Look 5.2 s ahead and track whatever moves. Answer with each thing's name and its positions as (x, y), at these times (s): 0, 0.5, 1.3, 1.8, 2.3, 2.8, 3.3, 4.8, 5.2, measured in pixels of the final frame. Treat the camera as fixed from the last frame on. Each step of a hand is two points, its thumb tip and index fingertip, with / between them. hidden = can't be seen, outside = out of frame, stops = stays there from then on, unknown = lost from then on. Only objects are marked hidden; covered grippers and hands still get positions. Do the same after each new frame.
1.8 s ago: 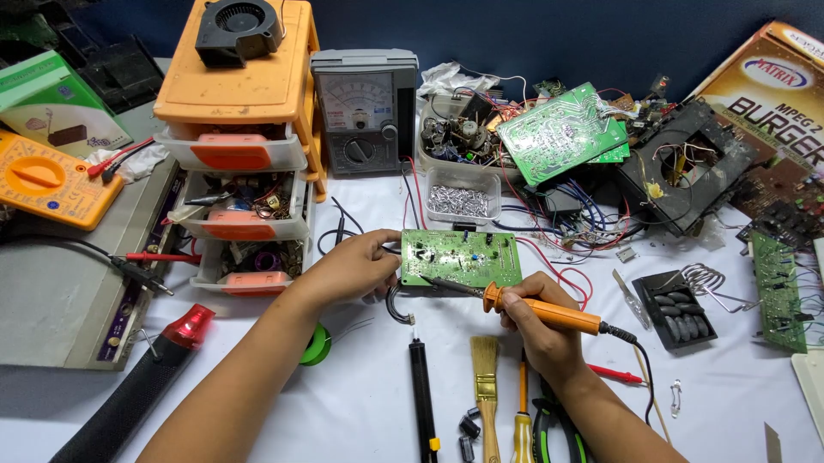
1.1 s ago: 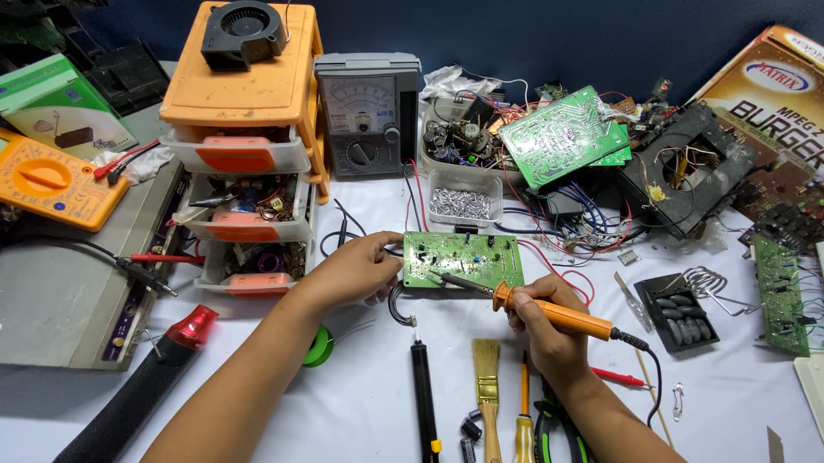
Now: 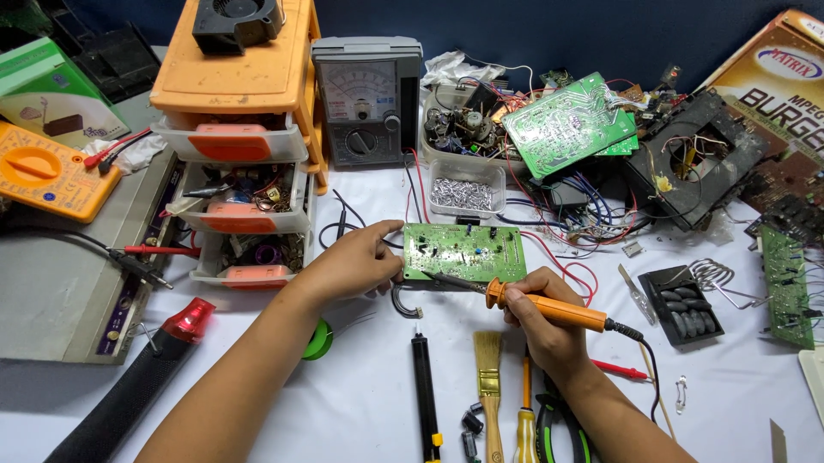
orange soldering iron: (518, 300) (519, 300) (518, 299) (518, 299) (521, 300) (518, 299) (519, 300) (617, 277) (769, 255)
left hand: (397, 268)/(401, 233) (396, 271)/(402, 232) (399, 273)/(402, 234) (399, 274)/(403, 234) (399, 272)/(402, 234) (399, 272)/(402, 235) (398, 273)/(403, 235) (394, 261)/(396, 227) (400, 239)/(423, 211)
right hand: (510, 289)/(508, 291) (511, 290)/(508, 292) (511, 289)/(509, 291) (511, 290)/(509, 291) (512, 290)/(510, 292) (510, 291)/(508, 293) (511, 291)/(509, 293) (622, 264)/(618, 269) (751, 239)/(775, 233)

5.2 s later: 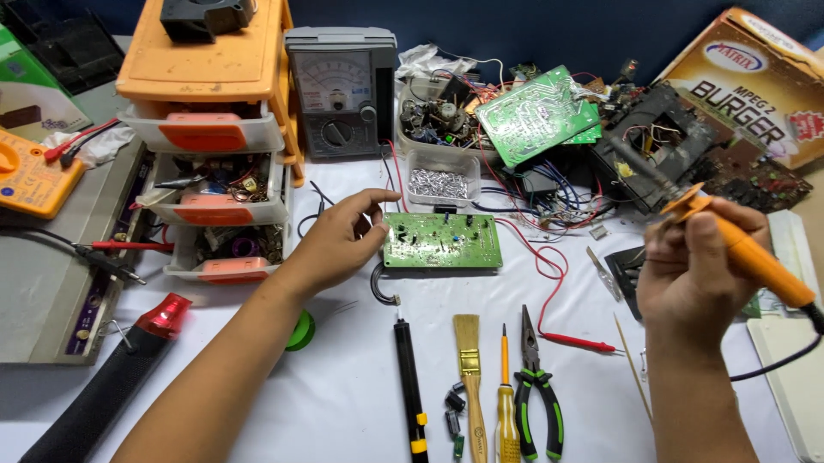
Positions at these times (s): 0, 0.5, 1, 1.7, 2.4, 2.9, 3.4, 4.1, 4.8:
orange soldering iron: (715, 229) (641, 251) (563, 271) (568, 273) (566, 272) (564, 271) (567, 270) (565, 271) (560, 275)
green solder wire spool: (299, 331) (299, 331) (299, 331) hidden hidden (386, 249) (397, 242) (419, 283) (424, 291)
left hand: (380, 228)/(401, 200) (375, 206)/(392, 182) (328, 346)/(326, 309) (310, 327)/(301, 329) (409, 254)/(406, 260) (390, 254)/(390, 238) (410, 251)/(410, 213) (432, 297)/(435, 276) (437, 297)/(443, 278)
right hand: (698, 214)/(719, 209) (639, 237)/(635, 241) (557, 261)/(555, 268) (565, 260)/(560, 270) (564, 257)/(554, 264) (563, 257)/(552, 264) (567, 256)/(557, 265) (563, 258)/(553, 264) (560, 262)/(550, 268)

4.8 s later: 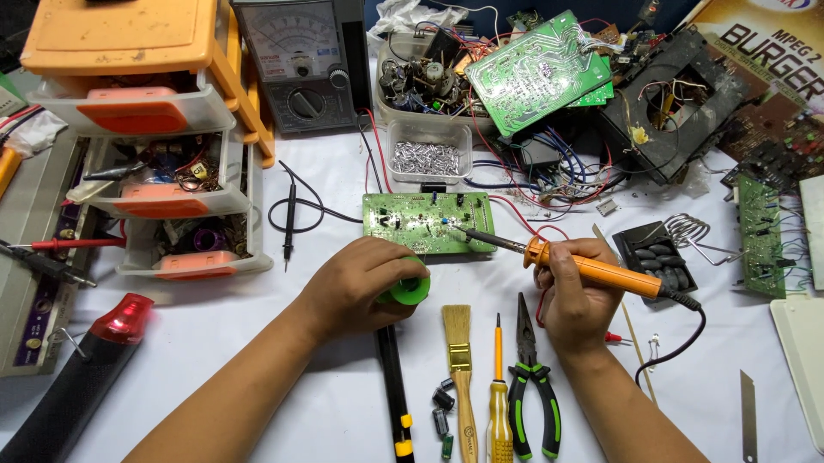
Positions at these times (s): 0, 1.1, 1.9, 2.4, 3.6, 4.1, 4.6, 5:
orange soldering iron: (561, 261) (554, 265) (550, 265) stops
green solder wire spool: (406, 284) (411, 284) (413, 286) (413, 286) (400, 281) (383, 267) (375, 262) (373, 258)
left hand: (422, 290)/(427, 270) (426, 291)/(431, 270) (426, 292)/(432, 273) (426, 293)/(432, 273) (422, 282)/(421, 266) (408, 272)/(407, 248) (398, 269)/(397, 242) (395, 266)/(395, 241)
right hand: (561, 247)/(550, 253) (555, 252)/(544, 258) (549, 254)/(538, 260) stops

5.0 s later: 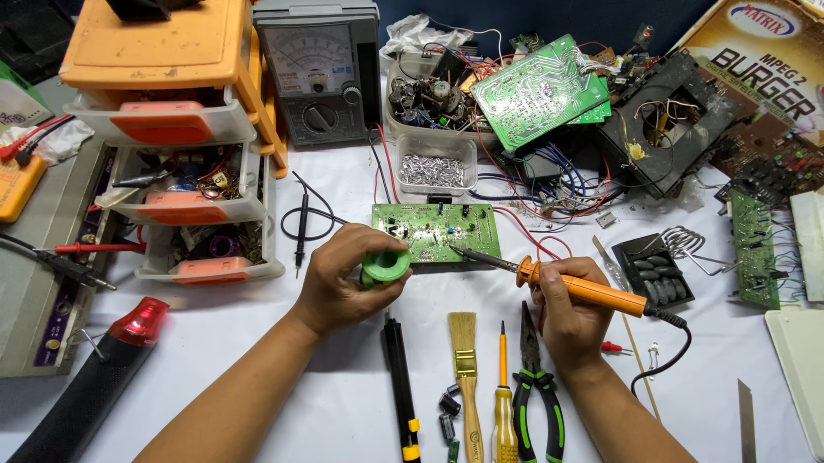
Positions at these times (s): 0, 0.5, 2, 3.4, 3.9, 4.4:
orange soldering iron: (551, 279) (557, 279) (530, 297) (528, 296) (530, 295) (537, 296)
green solder wire spool: (385, 265) (388, 271) (404, 280) (406, 281) (393, 273) (394, 277)
left hand: (404, 273)/(406, 249) (409, 280)/(411, 254) (426, 291)/(427, 267) (424, 290)/(428, 265) (413, 282)/(412, 255) (417, 290)/(413, 262)
right hand: (550, 269)/(540, 274) (559, 269)/(549, 274) (524, 285)/(526, 283) (523, 283)/(525, 282) (525, 282)/(526, 281) (529, 286)/(531, 283)

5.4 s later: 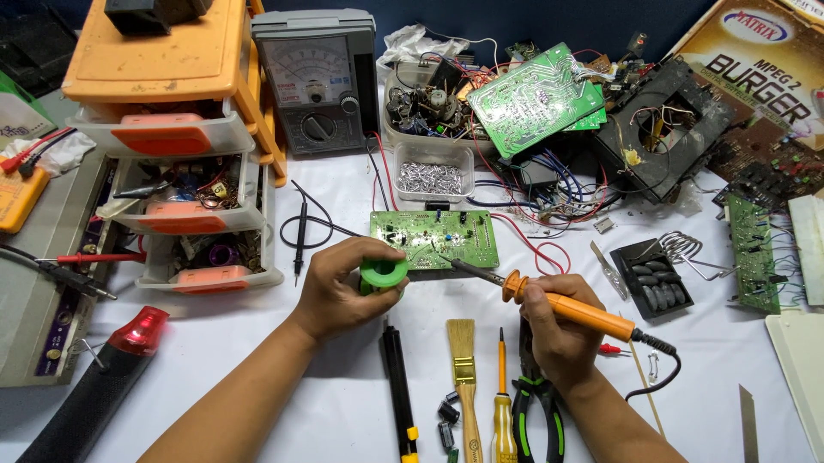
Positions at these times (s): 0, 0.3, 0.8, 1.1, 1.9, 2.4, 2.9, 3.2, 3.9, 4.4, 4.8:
orange soldering iron: (539, 297) (554, 290) (572, 282) (562, 283) (554, 285) (568, 282) (668, 216) (647, 235) (579, 256) (595, 261) (587, 268)
green solder wire spool: (382, 273) (359, 255) (302, 256) (337, 281) (343, 277) (327, 278) (324, 284) (334, 281) (343, 275) (353, 276) (362, 290)
left hand: (405, 283)/(401, 259) (384, 259)/(378, 236) (334, 268)/(321, 229) (360, 298)/(353, 252) (376, 285)/(364, 260) (361, 279)/(348, 262) (356, 286)/(351, 265) (366, 286)/(363, 260) (373, 275)/(372, 256) (379, 278)/(378, 259) (388, 297)/(388, 273)
right hand: (533, 288)/(533, 288) (556, 279)/(546, 281) (575, 269)/(563, 275) (565, 269)/(554, 275) (556, 274)/(545, 277) (567, 267)/(556, 272) (664, 196)/(667, 210) (645, 212)/(634, 223) (580, 241)/(569, 247) (594, 248)/(591, 256) (586, 255)/(581, 261)

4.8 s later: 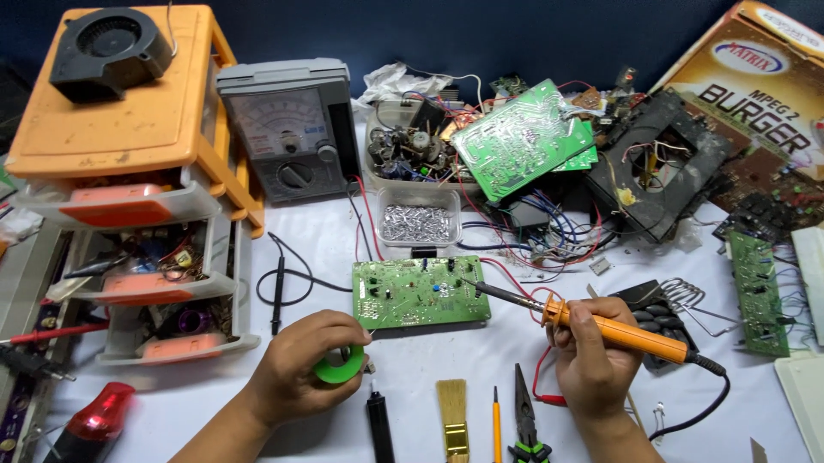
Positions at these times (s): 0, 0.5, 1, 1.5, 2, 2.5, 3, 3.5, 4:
orange soldering iron: (582, 320) (555, 329) (555, 327) (555, 327) stops
green solder wire spool: (339, 361) (347, 368) (357, 372) (388, 367) (390, 368) (392, 365) (392, 365) (387, 365) (375, 361)
left hand: (367, 366)/(366, 341) (375, 376)/(374, 349) (385, 369)/(390, 353) (410, 374)/(409, 350) (407, 372)/(409, 354) (412, 374)/(412, 351) (412, 376)/(413, 351) (412, 374)/(412, 351) (404, 370)/(399, 347)
right hand: (581, 307)/(576, 312) (551, 316)/(549, 325) (555, 314)/(542, 318) (551, 315)/(548, 326) (548, 317)/(543, 328) (546, 316)/(536, 323) stops

